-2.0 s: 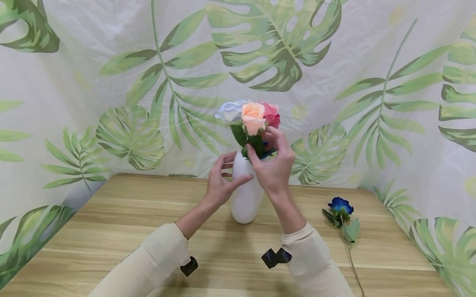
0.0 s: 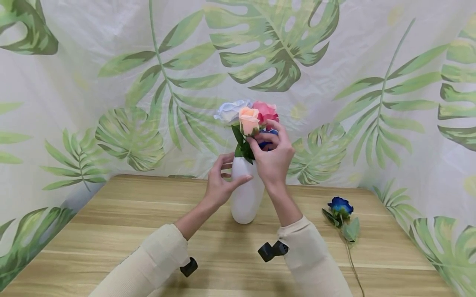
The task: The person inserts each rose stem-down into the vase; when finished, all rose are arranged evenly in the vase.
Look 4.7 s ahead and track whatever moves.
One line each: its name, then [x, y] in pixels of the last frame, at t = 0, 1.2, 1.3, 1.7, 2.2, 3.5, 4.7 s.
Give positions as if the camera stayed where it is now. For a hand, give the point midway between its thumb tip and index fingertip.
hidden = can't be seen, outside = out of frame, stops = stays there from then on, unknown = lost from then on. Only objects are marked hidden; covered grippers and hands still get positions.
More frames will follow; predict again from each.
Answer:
peach rose: [249, 122] [247, 134] stops
large blue rose: [341, 212] [341, 212] [341, 212] [341, 212] [341, 212] [338, 212] [327, 182]
right hand: [247, 129] [256, 143] [262, 145] [291, 161] [324, 195] [330, 218] [320, 194]

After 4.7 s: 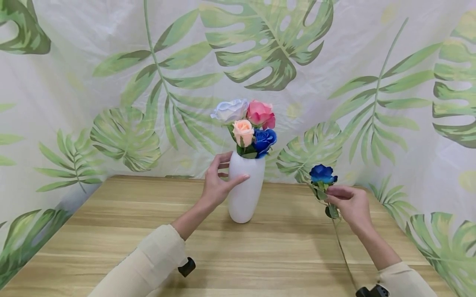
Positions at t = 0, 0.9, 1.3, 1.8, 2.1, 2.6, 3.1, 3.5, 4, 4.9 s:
large blue rose: [322, 180] [335, 158] [356, 150] [372, 146] [375, 141] [376, 126] [386, 111] [404, 106] [398, 105] [356, 91]
right hand: [317, 192] [322, 171] [331, 161] [341, 154] [342, 148] [341, 136] [349, 120] [362, 114] [354, 113] [320, 105]

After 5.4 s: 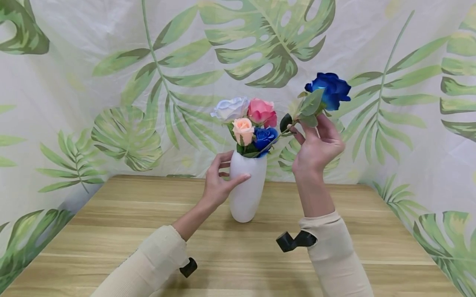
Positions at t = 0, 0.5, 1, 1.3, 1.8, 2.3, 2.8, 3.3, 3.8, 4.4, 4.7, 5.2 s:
large blue rose: [324, 96] [299, 106] [295, 108] [295, 109] [290, 110] [275, 114] [271, 119] [271, 121] [268, 122] [266, 125] [266, 126] [263, 129]
right hand: [298, 110] [277, 120] [271, 127] [268, 128] [264, 131] [255, 136] [254, 137] [253, 143] [251, 140] [248, 143] [248, 144] [246, 148]

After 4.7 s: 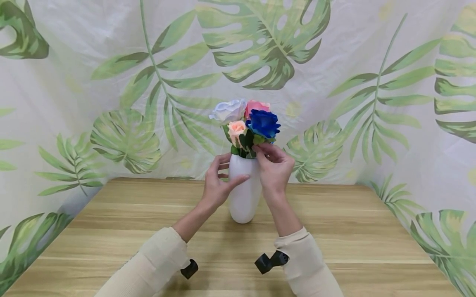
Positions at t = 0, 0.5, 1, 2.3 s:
right hand: [246, 145] [245, 149] [248, 147] [245, 154]

